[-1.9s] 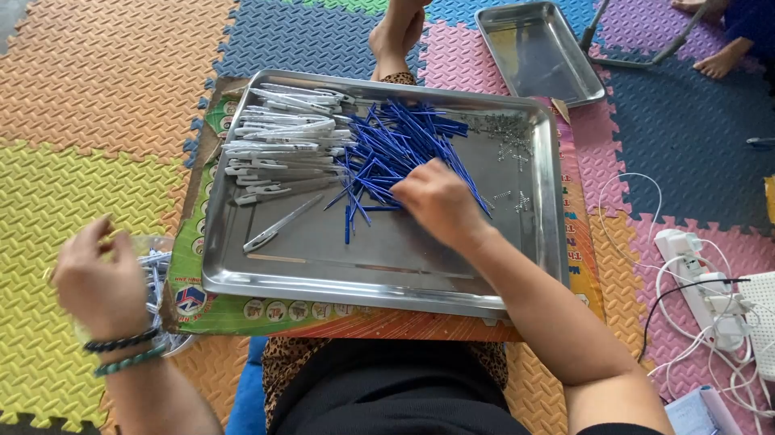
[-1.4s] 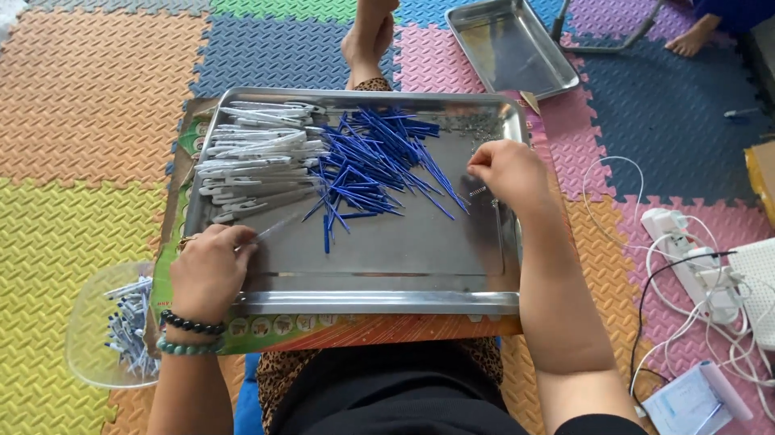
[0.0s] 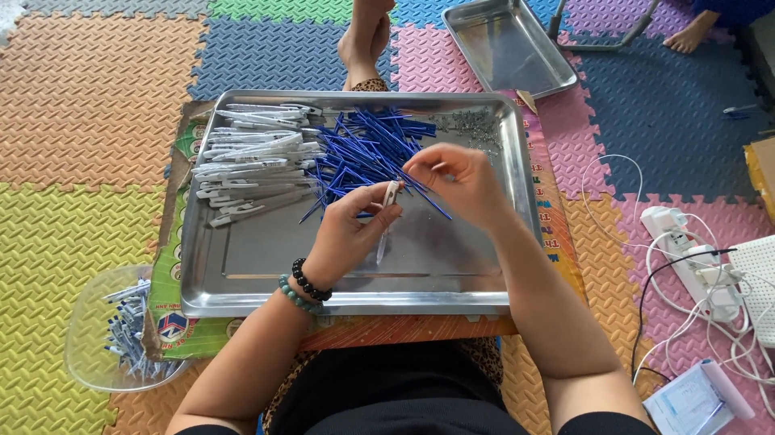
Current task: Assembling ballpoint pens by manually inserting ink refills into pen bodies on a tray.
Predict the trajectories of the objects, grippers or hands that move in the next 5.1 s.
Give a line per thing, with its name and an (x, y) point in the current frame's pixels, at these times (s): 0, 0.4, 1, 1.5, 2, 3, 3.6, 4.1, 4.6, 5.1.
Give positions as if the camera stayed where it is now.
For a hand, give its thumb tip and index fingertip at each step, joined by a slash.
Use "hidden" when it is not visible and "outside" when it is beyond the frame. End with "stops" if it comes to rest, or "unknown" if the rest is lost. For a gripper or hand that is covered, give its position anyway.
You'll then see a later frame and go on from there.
white pen barrel: (386, 220) (385, 220) (386, 222) (389, 225) (377, 213) (376, 217) (385, 221) (388, 222) (388, 221) (397, 202)
blue ink refill: hidden hidden (438, 135) (424, 147) (376, 226) hidden hidden hidden hidden hidden
left hand: (400, 210)/(398, 182) (392, 208)/(384, 161) (395, 214)/(389, 169) (400, 221)/(401, 189) (388, 204)/(384, 174) (384, 214)/(378, 167) (393, 221)/(393, 178) (395, 224)/(398, 183) (396, 218)/(397, 185) (391, 221)/(397, 198)
right hand: (408, 169)/(408, 166) (429, 167)/(430, 160) (434, 139)/(437, 134) (429, 142)/(430, 136) (413, 163)/(415, 159) (413, 193)/(402, 177) (411, 174)/(412, 139) (401, 178)/(404, 140) (400, 177)/(405, 150) (431, 143)/(430, 136)

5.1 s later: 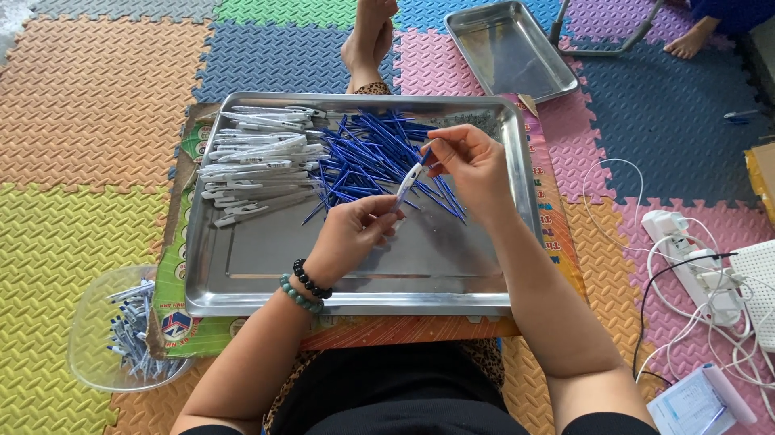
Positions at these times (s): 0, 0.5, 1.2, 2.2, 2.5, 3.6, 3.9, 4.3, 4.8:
left hand: (392, 221)/(398, 199) (390, 219)/(396, 198) (394, 223)/(399, 203) (159, 323)/(141, 317) (103, 236)/(85, 221) (262, 186)/(262, 174) (275, 179)/(276, 166) (404, 209)/(404, 178) (401, 217)/(404, 186)
right hand: (432, 143)/(431, 136) (424, 152)/(422, 150) (426, 159)/(422, 157) (466, 196)/(473, 193) (463, 201)/(476, 199) (440, 177)/(443, 168) (438, 173)/(443, 165) (428, 160)/(438, 149) (416, 170)/(425, 161)

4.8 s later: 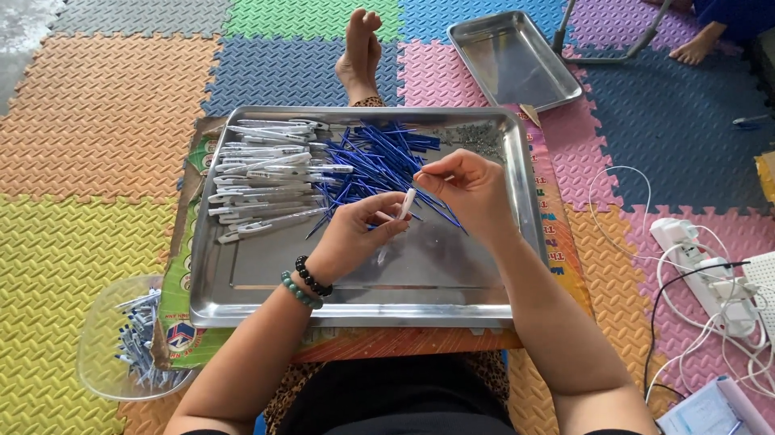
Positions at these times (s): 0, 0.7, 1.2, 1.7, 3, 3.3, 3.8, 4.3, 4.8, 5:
white pen barrel: (397, 225) (389, 218) (385, 220) (393, 226) (386, 218) (380, 214) (384, 219) (392, 227) stops
blue ink refill: hidden (445, 196) (433, 168) (444, 151) hidden hidden hidden hidden hidden hidden
blue pen plunger: hidden hidden hidden hidden hidden hidden (422, 169) (418, 169) (414, 181) (411, 181)
left hand: (404, 227)/(408, 196) (397, 221)/(397, 186) (389, 220)/(381, 163) (398, 228)/(400, 177) (388, 217)/(383, 160) (382, 213)/(379, 160) (387, 219)/(386, 172) (397, 230)/(402, 192) stops
right hand: (418, 181)/(428, 172) (445, 179)/(447, 178) (446, 184)/(447, 177) (439, 158)/(443, 149) (423, 158)/(418, 153) (410, 171)/(409, 162) (423, 175)/(419, 154) (416, 174)/(420, 146) (418, 172)/(420, 160) (415, 175)/(415, 168)

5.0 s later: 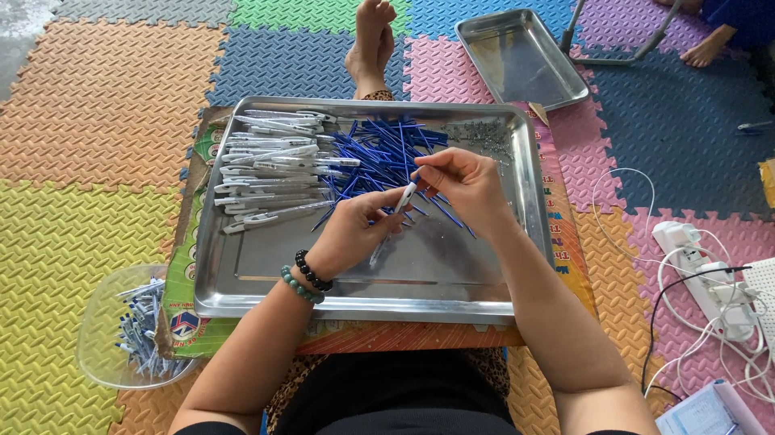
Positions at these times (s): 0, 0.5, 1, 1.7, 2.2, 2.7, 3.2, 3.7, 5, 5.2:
white pen barrel: (277, 217) (277, 217) (277, 217) (277, 217) (284, 213) (295, 207) (408, 227) (409, 237) (384, 219) (389, 219)
blue ink refill: hidden hidden hidden hidden hidden hidden (467, 154) (447, 167) (384, 228) (389, 229)
left hand: (398, 221)/(408, 184) (393, 219)/(404, 185) (321, 187)/(320, 152) (112, 269)/(95, 250) (263, 223)/(270, 206) (278, 215)/(277, 199) (411, 212)/(414, 190) (416, 231)/(419, 200) (383, 204)/(384, 175) (390, 204)/(390, 174)
right hand: (421, 170)/(421, 164) (416, 174)/(413, 176) (417, 174)/(416, 168) (450, 164)/(447, 159) (451, 192)/(452, 191) (453, 177)/(453, 176) (479, 138)/(495, 110) (462, 147)/(472, 119) (502, 205)/(504, 198) (504, 218)/(501, 212)

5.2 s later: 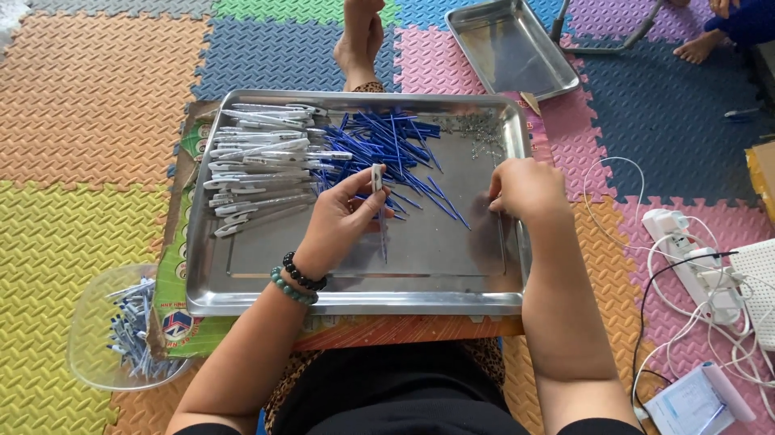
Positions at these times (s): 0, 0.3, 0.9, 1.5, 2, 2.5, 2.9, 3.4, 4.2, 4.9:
white pen barrel: (380, 210) (372, 242) (357, 232) (396, 230) (357, 212) (267, 189) (326, 205) (380, 219) stops
blue ink refill: (381, 221) (391, 216) (409, 207) (403, 250) (403, 250) (403, 250) (403, 250) (403, 250) (403, 250) hidden
pile of blue refills and plungers: (377, 156) (377, 156) (377, 156) (377, 156) (377, 156) (382, 157) (400, 154) (409, 148) (409, 148) hidden
white pen barrel: (318, 156) (318, 156) (318, 156) (318, 156) (318, 156) (319, 154) (361, 151) (361, 151) (361, 151) hidden
pale green plastic tray: hidden hidden hidden hidden hidden hidden hidden (661, 33) (702, 101) (469, 174)
bunch of white pen barrels: hidden hidden hidden hidden hidden hidden hidden (713, 60) outside (576, 105)
left hand: (381, 195)/(381, 165) (390, 214)/(403, 206) (384, 204)/(395, 199) (399, 213)/(403, 183) (351, 193)/(358, 167) (259, 167)/(253, 142) (340, 205)/(348, 188) (399, 243)/(409, 235) (381, 210)/(388, 193) (517, 58)/(493, 54)
right hand: (497, 208)/(493, 202) (480, 195)/(471, 187) (479, 188)/(479, 186) (422, 164)/(428, 156) (391, 176)/(391, 160) (349, 185)/(351, 145) (417, 164)/(420, 129) (654, 125)/(654, 128) (713, 156)/(717, 154) (560, 206)/(558, 177)

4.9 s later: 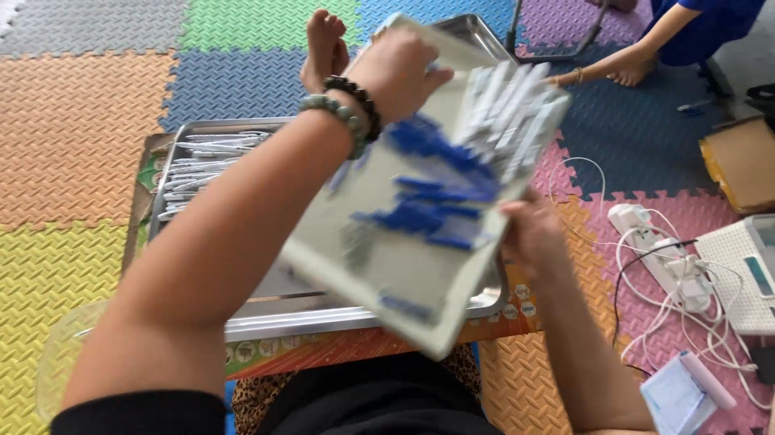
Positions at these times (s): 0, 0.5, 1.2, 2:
pale green plastic tray: (418, 187) (295, 207) (355, 159) (419, 138)
bunch of white pen barrels: (509, 115) (428, 128) (482, 129) (276, 197)
left hand: (445, 75)/(425, 72) (455, 169)/(411, 79) (466, 165)/(465, 94) (263, 236)/(272, 171)
right hand: (506, 213)/(504, 184) (393, 221)/(393, 202) (421, 198)/(427, 170) (485, 172)/(494, 159)

